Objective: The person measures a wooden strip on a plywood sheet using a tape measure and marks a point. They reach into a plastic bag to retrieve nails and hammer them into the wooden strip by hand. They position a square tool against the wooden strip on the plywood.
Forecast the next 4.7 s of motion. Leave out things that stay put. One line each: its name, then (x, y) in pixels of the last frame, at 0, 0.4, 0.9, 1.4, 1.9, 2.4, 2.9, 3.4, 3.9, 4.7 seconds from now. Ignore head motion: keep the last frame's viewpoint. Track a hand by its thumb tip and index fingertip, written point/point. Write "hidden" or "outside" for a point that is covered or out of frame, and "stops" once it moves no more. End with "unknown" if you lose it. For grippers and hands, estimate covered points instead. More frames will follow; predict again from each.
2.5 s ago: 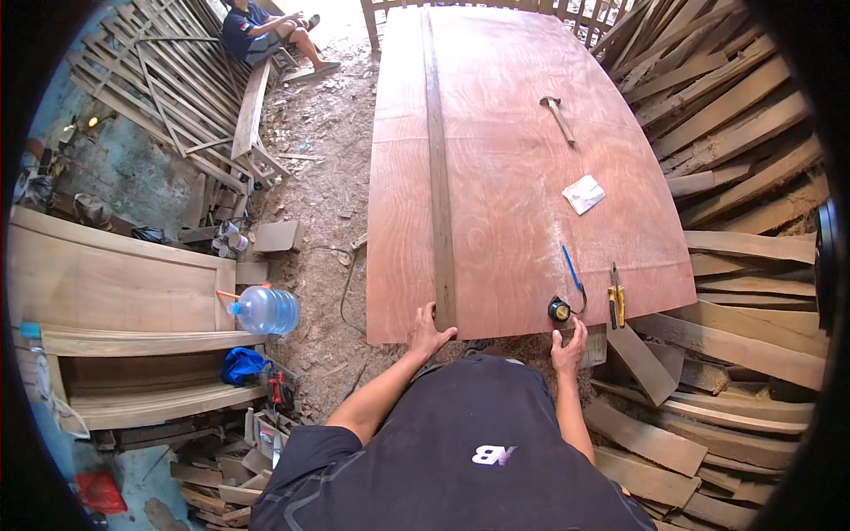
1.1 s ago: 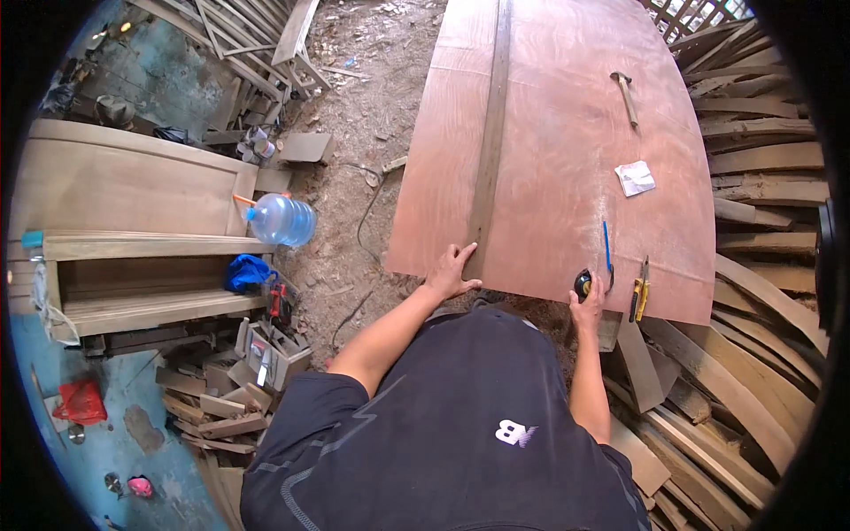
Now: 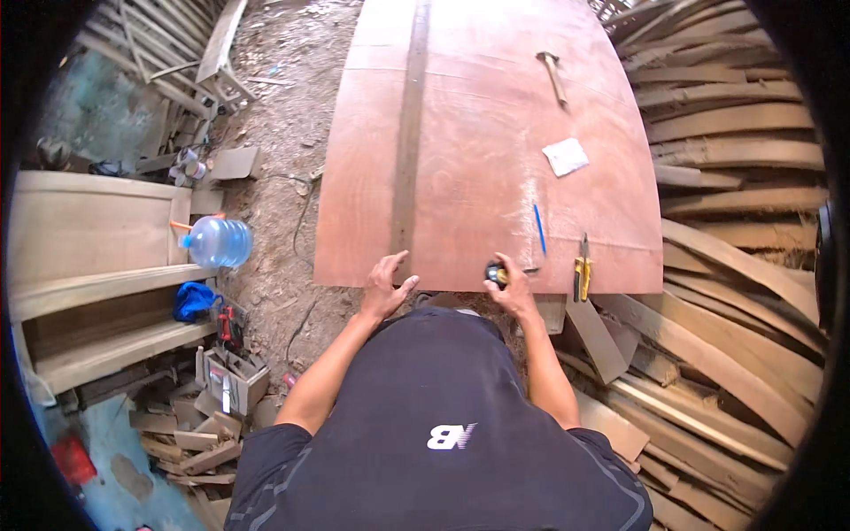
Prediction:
black and yellow tape measure: (495, 273) (461, 300) (510, 299) (471, 295) (520, 259) (523, 265) (523, 265) hidden hidden hidden
left hand: (416, 277)/(398, 245) (444, 296)/(445, 290) (392, 282)/(390, 283) (456, 290)/(454, 284) (351, 315)/(343, 304) (320, 389)/(317, 391) (205, 332)/(207, 332) (242, 328)/(246, 332) (149, 189)/(153, 190) (137, 222)/(144, 224)
right hand: (490, 282)/(499, 255) (451, 304)/(456, 269) (507, 304)/(503, 283) (459, 305)/(464, 271) (512, 262)/(523, 237) (420, 239)/(441, 211) (276, 259)/(274, 231) (218, 146)/(218, 123) (125, 195)/(102, 203) (102, 165)/(83, 186)

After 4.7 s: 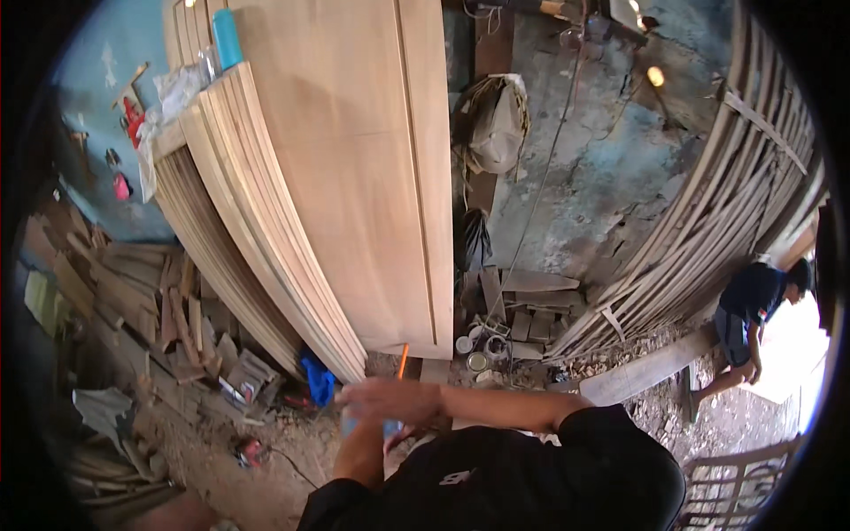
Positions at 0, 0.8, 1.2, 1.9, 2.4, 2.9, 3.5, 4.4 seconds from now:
black plastic bag: (474, 239) (472, 239) (487, 235) (519, 341) (529, 333) (527, 335) (547, 317) (560, 336)
left hand: (376, 365)/(379, 365) (450, 507)/(449, 513) (438, 469)/(432, 473) (505, 329)/(510, 332) (520, 333)/(515, 323) (532, 327)/(530, 314) (527, 321)/(524, 305) (554, 324)/(542, 318)
right hand: (393, 437)/(352, 405) (479, 225)/(481, 228) (494, 235)/(498, 229) (525, 349)/(528, 342) (556, 324)/(553, 311) (539, 339)/(531, 324) (583, 299)/(579, 294) (563, 312)/(560, 304)

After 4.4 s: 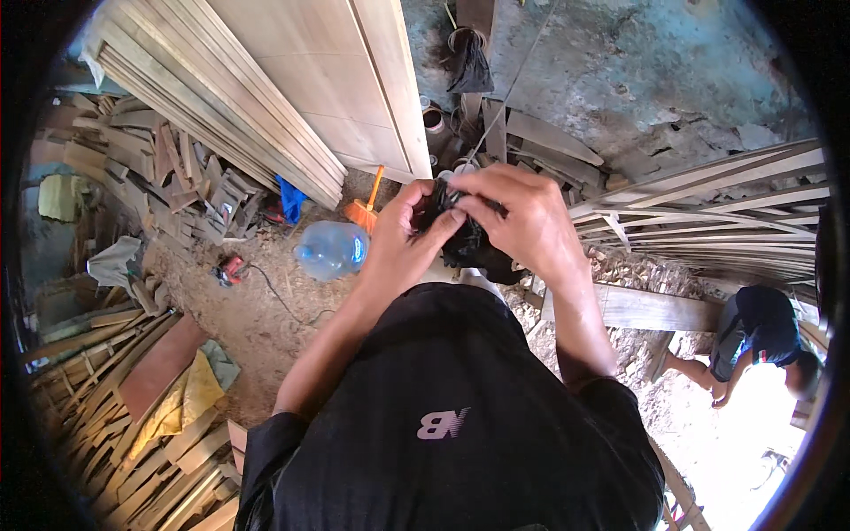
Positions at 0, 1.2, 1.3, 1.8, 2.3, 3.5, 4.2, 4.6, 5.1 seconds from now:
black plastic bag: (473, 236) (483, 223) (480, 226) (476, 222) (478, 220) (466, 219) (468, 224) (460, 218) (454, 220)
left hand: (461, 217)/(450, 199) (459, 208)/(457, 211) (454, 205)/(451, 207) (437, 195)/(437, 194) (446, 207)/(447, 206) (422, 193)/(426, 194) (421, 200)/(422, 204) (405, 197)/(406, 200) (410, 209)/(415, 207)
right hand: (469, 207)/(464, 192) (471, 237)/(473, 227) (473, 242)/(480, 235) (456, 250)/(448, 236) (447, 239)/(441, 236) (496, 247)/(485, 213) (435, 238)/(429, 228) (436, 238)/(421, 217) (428, 239)/(427, 231)

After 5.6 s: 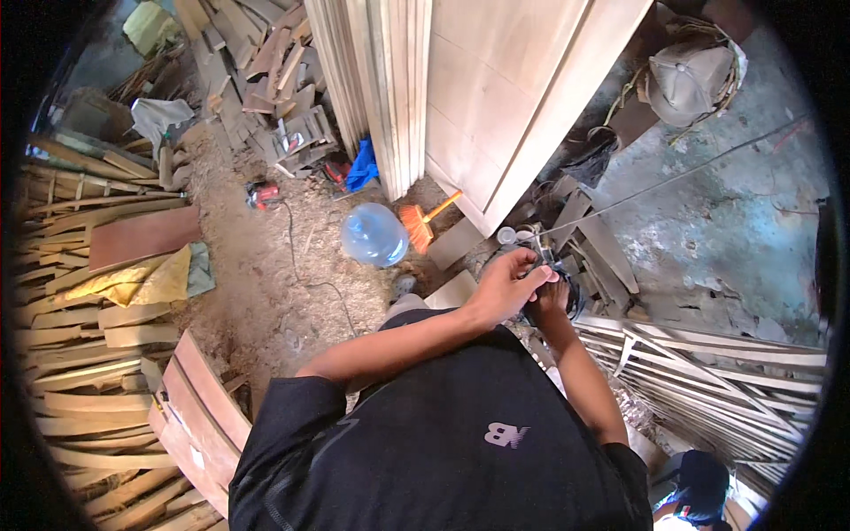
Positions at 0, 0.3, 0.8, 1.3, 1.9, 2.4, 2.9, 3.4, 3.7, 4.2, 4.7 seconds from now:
black plastic bag: (555, 284) (545, 276) (543, 282) (543, 292) (534, 285) (544, 295) (537, 274) (540, 272) (533, 265) (521, 262) (525, 265)
left hand: (546, 268)/(545, 269) (545, 266)/(543, 267) (539, 267)/(538, 268) (541, 270)/(539, 270) (527, 238)/(526, 240) (563, 271)/(557, 269) (550, 256)/(546, 251) (533, 247)/(534, 237) (525, 241)/(529, 226) (515, 242)/(518, 224) (525, 263)/(523, 259)
right hand: (521, 283)/(526, 284) (511, 276)/(515, 274) (510, 280)/(508, 277) (505, 283)/(504, 280) (522, 295)/(518, 282) (534, 305)/(535, 292) (522, 285)/(524, 272) (534, 276)/(546, 258) (526, 275)/(535, 256) (505, 275)/(509, 255) (489, 267)/(493, 255)

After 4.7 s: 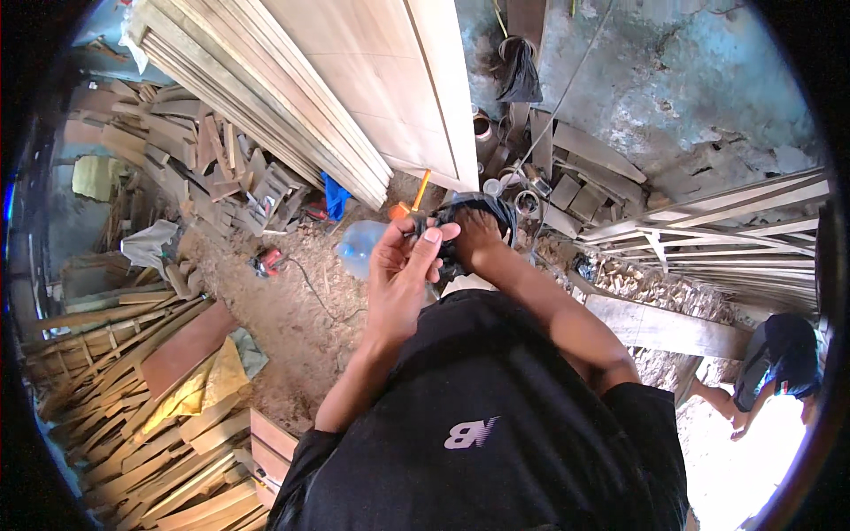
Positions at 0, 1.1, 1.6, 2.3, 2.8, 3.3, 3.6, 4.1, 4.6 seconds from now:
black plastic bag: (467, 223) (493, 228) (488, 226) (498, 233) (482, 235) (441, 231) (428, 221) (467, 198) (470, 201)
small metal nails: hidden hidden hidden hidden hidden hidden (454, 228) (432, 208) (431, 203)
left hand: (432, 230)/(434, 225) (457, 227)/(457, 226) (453, 232)/(453, 228) (453, 225)/(457, 222) (435, 225)/(439, 226) (386, 210)/(389, 209) (374, 204)/(374, 204) (425, 203)/(415, 195) (427, 196)/(421, 193)
right hand: (448, 238)/(450, 224) (463, 251)/(466, 229) (462, 265)/(457, 227) (480, 259)/(478, 240) (485, 245)/(487, 239) (467, 238)/(469, 231) (465, 231)/(465, 235) (441, 215)/(444, 207) (494, 219)/(523, 198)

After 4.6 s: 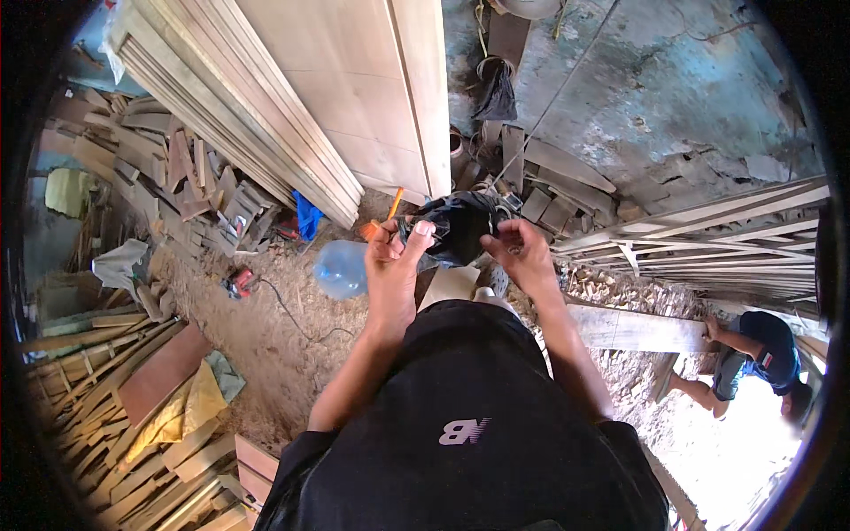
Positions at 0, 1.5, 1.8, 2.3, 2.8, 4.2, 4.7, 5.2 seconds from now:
black plastic bag: (460, 227) (454, 244) (479, 237) (472, 215) (479, 135) (491, 102) (498, 109) hidden
small metal nails: (425, 232) hidden (440, 245) (428, 226) hidden hidden hidden hidden
left hand: (422, 226)/(414, 221) (430, 244)/(440, 250) (432, 237)/(457, 226) (421, 223)/(432, 206) (383, 280)/(395, 276) (380, 328)/(390, 326) (374, 373)/(386, 364) (347, 402)/(346, 392)
right hand: (480, 242)/(507, 220) (457, 263)/(471, 235) (474, 246)/(491, 227) (477, 191)/(481, 181) (484, 112)/(485, 103) (515, 73)/(515, 68) (472, 133)/(474, 125) (419, 271)/(416, 251)

